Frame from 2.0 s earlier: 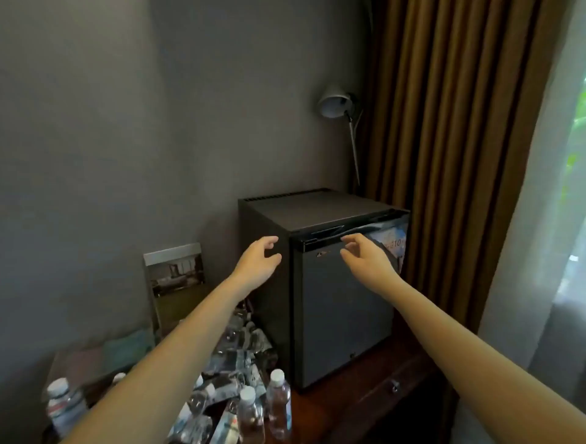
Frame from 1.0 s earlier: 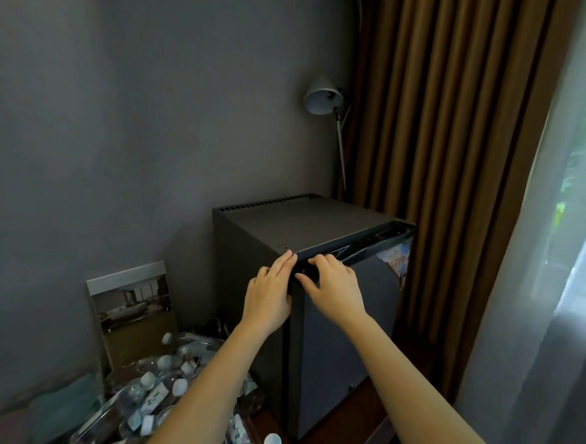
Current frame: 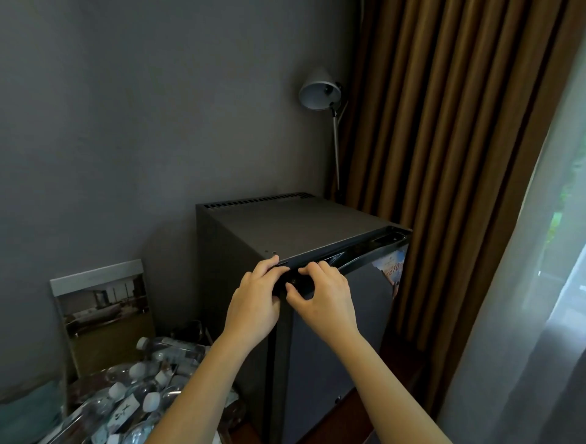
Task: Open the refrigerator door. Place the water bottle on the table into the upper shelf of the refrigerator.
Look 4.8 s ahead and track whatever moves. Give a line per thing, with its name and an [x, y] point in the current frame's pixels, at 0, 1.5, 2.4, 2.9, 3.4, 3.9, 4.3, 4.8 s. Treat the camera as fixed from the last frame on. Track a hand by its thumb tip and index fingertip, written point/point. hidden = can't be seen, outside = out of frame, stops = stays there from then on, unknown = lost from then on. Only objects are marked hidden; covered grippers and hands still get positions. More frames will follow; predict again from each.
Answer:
mini fridge door: [341, 348] [474, 364] [480, 330] [474, 322] [422, 300] stops
clear water bottle with white cap: outside outside outside outside outside outside outside [258, 430]
left hand: [272, 291]/[287, 261] [462, 369]/[473, 335] [451, 281]/[468, 248] [433, 290]/[453, 251] [332, 339]/[332, 331] [229, 437]/[238, 422] outside [260, 408]/[258, 397]
right hand: [287, 284]/[297, 275] [583, 373]/outside outside [542, 305]/[570, 280] [362, 305]/[356, 309] [263, 412]/[253, 421] [270, 435]/[257, 442] outside/[244, 428]

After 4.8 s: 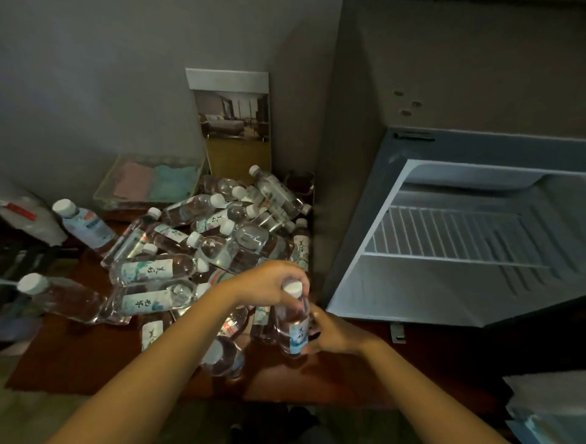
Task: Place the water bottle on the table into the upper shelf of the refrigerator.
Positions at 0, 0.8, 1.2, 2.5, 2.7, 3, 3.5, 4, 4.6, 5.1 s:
clear water bottle with white cap: [293, 320] [286, 325] [282, 325] [523, 315] [566, 279] [553, 237] [555, 199] [564, 188] [570, 192] [560, 199]
left hand: [303, 306]/[307, 295] [287, 278]/[286, 272] [287, 295]/[280, 284] [528, 307]/[527, 294] [563, 281]/[577, 253] [562, 247]/[564, 199] [522, 213]/[527, 179] [495, 221]/[518, 179] [502, 225]/[532, 185] [472, 232]/[490, 213]
right hand: [296, 353]/[289, 305] [289, 356]/[281, 322] [283, 351]/[275, 315] [453, 313]/[558, 301] [484, 271]/outside [483, 243]/[585, 212] [493, 219]/[559, 187] [513, 210]/[572, 187] [539, 216]/outside [521, 249]/[521, 229]

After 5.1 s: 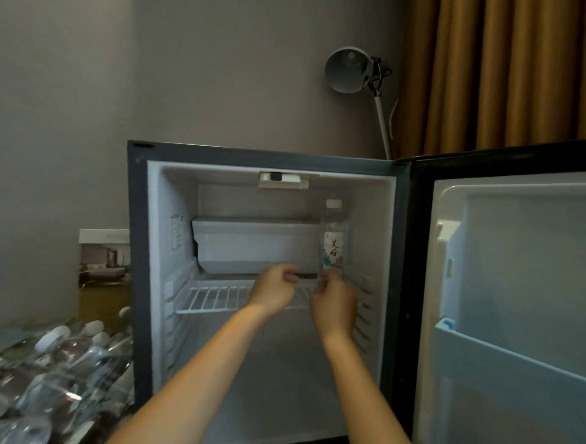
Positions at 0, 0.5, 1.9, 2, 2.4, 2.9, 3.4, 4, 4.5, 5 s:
clear water bottle with white cap: outside outside outside outside outside [235, 302] [293, 247] [303, 241] stops
left hand: [284, 280]/[297, 268] [99, 435]/[124, 420] outside outside outside [242, 327]/[237, 287] [292, 255]/[283, 228] [301, 275]/[289, 232] [302, 272]/[289, 241] [286, 282]/[290, 250]
right hand: [324, 287]/[320, 273] [140, 414]/[122, 412] outside outside outside/[39, 440] [239, 334]/[258, 289] [293, 263]/[312, 237] [308, 264]/[315, 244] [313, 271]/[317, 257] [311, 270]/[313, 260]

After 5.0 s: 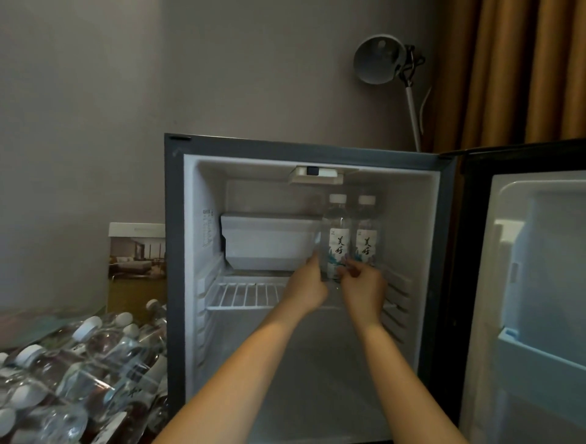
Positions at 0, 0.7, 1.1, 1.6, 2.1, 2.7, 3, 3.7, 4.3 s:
clear water bottle with white cap: outside outside outside outside outside outside outside outside [183, 423]
left hand: [316, 280]/[320, 247] outside outside outside outside outside outside outside outside/[159, 382]
right hand: [343, 269]/[344, 258] outside outside/[128, 434] outside/[146, 429] outside outside outside/[159, 429] outside/[153, 424] outside/[210, 380]

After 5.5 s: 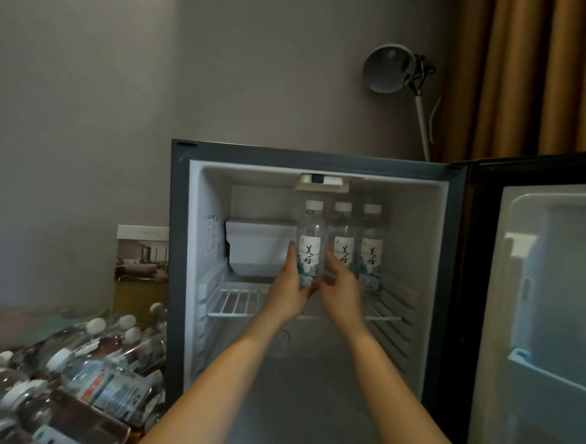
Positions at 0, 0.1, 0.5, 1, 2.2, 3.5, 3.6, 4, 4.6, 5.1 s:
clear water bottle with white cap: outside outside outside outside outside outside outside [244, 351] [285, 245] [280, 247]
left hand: [321, 280]/[296, 237] [322, 281]/[302, 249] [319, 270]/[298, 259] [288, 311]/[294, 294] outside outside outside [267, 404]/[248, 372] [303, 277]/[284, 268] [291, 278]/[268, 264]
right hand: [317, 277]/[322, 247] [322, 284]/[319, 255] [319, 283]/[312, 262] [306, 299]/[292, 291] outside outside/[156, 438] outside/[174, 427] [247, 362]/[246, 337] [285, 249]/[294, 232] [287, 276]/[287, 257]

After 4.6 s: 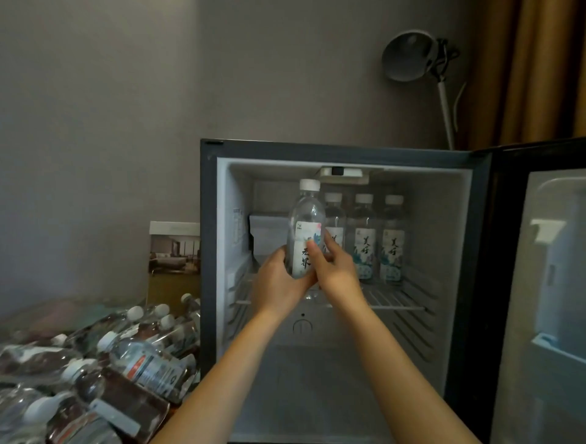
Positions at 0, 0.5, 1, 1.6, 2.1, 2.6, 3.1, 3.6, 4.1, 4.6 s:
clear water bottle with white cap: [149, 366] [149, 366] [149, 366] [149, 366] [149, 366] [149, 366] [140, 359] [140, 358] [144, 362] [142, 374]
left hand: [324, 266]/[306, 258] [313, 268]/[290, 256] [322, 266]/[288, 254] [296, 277]/[287, 252] [145, 422]/[146, 401] [114, 404]/[117, 387] [136, 386]/[125, 367] [131, 389]/[122, 370] [136, 361]/[135, 360] [119, 364]/[142, 368]
right hand: [307, 239]/[315, 224] [309, 266]/[309, 248] [320, 269]/[312, 257] [319, 269]/[308, 260] [207, 414]/[182, 424] [144, 387]/[150, 358] [141, 387]/[175, 356] [135, 385]/[165, 370] [134, 396]/[169, 355] [138, 367]/[93, 393]

